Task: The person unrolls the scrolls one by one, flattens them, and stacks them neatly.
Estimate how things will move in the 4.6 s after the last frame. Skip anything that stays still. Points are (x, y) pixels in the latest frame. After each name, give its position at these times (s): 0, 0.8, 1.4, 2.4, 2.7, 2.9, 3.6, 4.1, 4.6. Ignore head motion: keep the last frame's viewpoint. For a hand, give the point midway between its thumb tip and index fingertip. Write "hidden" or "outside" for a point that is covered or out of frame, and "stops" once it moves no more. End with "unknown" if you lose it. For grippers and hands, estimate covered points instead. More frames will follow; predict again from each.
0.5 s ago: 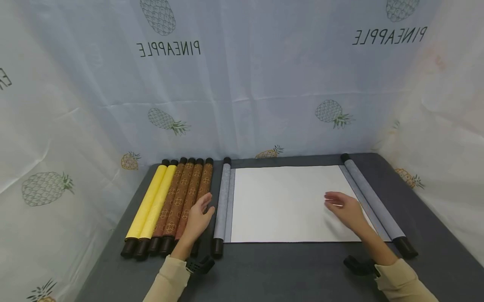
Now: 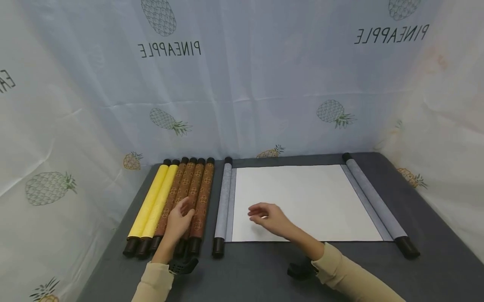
reddish-brown patterned double-roller scroll: (197, 204) (197, 204) (200, 200) (227, 183) (256, 184) (268, 189) (274, 193) (276, 179) (274, 180)
left hand: (189, 206) (188, 211) (197, 215) (229, 206) (258, 209) (271, 213) (270, 212) (267, 197) (269, 199)
right hand: (250, 217) (197, 226) (200, 218) (234, 208) (258, 207) (268, 209) (281, 209) (285, 198) (284, 196)

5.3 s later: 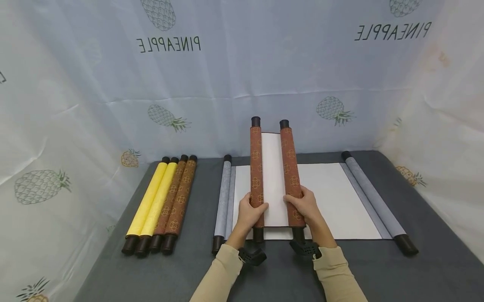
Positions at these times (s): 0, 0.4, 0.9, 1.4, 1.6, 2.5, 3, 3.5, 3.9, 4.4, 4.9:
left hand: (264, 200) (258, 196) (258, 196) (260, 196) (259, 196) (250, 195) (252, 194) (251, 195) (250, 195) (248, 196) (243, 194)
right hand: (288, 194) (291, 192) (290, 191) (292, 194) (294, 195) (297, 194) (300, 192) (300, 194) (304, 196) (305, 195) (308, 193)

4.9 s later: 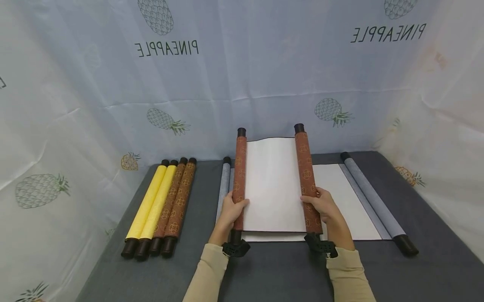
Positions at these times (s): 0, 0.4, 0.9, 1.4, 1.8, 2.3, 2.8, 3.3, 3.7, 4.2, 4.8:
left hand: (243, 196) (245, 195) (240, 196) (240, 194) (238, 196) (234, 194) (239, 194) (238, 195) (235, 193) (231, 195) (230, 192)
right hand: (308, 194) (309, 191) (309, 195) (313, 197) (315, 196) (316, 193) (315, 192) (319, 197) (324, 194) stops

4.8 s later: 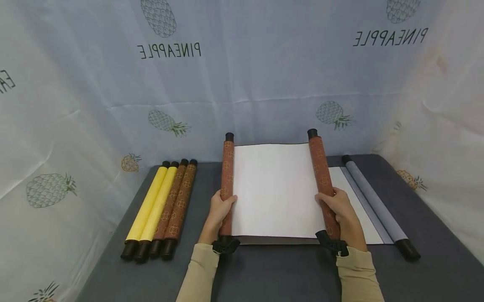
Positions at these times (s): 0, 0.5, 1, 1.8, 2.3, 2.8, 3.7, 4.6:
right hand: (325, 194) (328, 195) (332, 196) (334, 197) (337, 193) (340, 190) (343, 195) (352, 195)

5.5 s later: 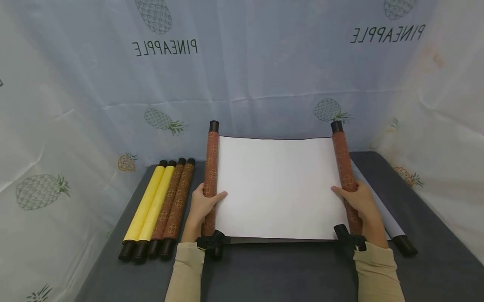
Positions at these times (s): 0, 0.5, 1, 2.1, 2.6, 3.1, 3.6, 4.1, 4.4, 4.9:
left hand: (216, 189) (215, 190) (209, 185) (210, 189) (208, 187) (204, 188) (202, 187) (204, 187) (203, 187) (198, 185)
right hand: (346, 187) (354, 189) (355, 183) (363, 185) (364, 182) (362, 184) (367, 186) (367, 184) (370, 183) (374, 183)

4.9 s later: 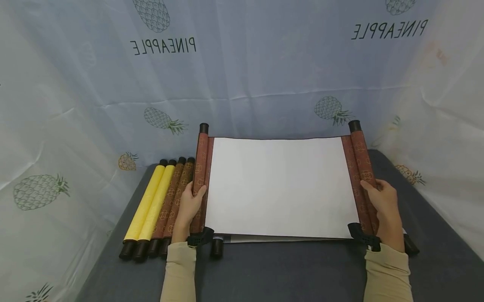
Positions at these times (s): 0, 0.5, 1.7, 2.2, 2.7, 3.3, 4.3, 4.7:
reddish-brown patterned double-roller scroll: (279, 186) (283, 188) (288, 194) (287, 199) (284, 203) stops
left hand: (198, 185) (203, 189) (208, 193) (209, 198) (208, 201) (206, 200) stops
right hand: (375, 182) (380, 183) (381, 189) (375, 189) (368, 190) (362, 191) (362, 191) (344, 188)

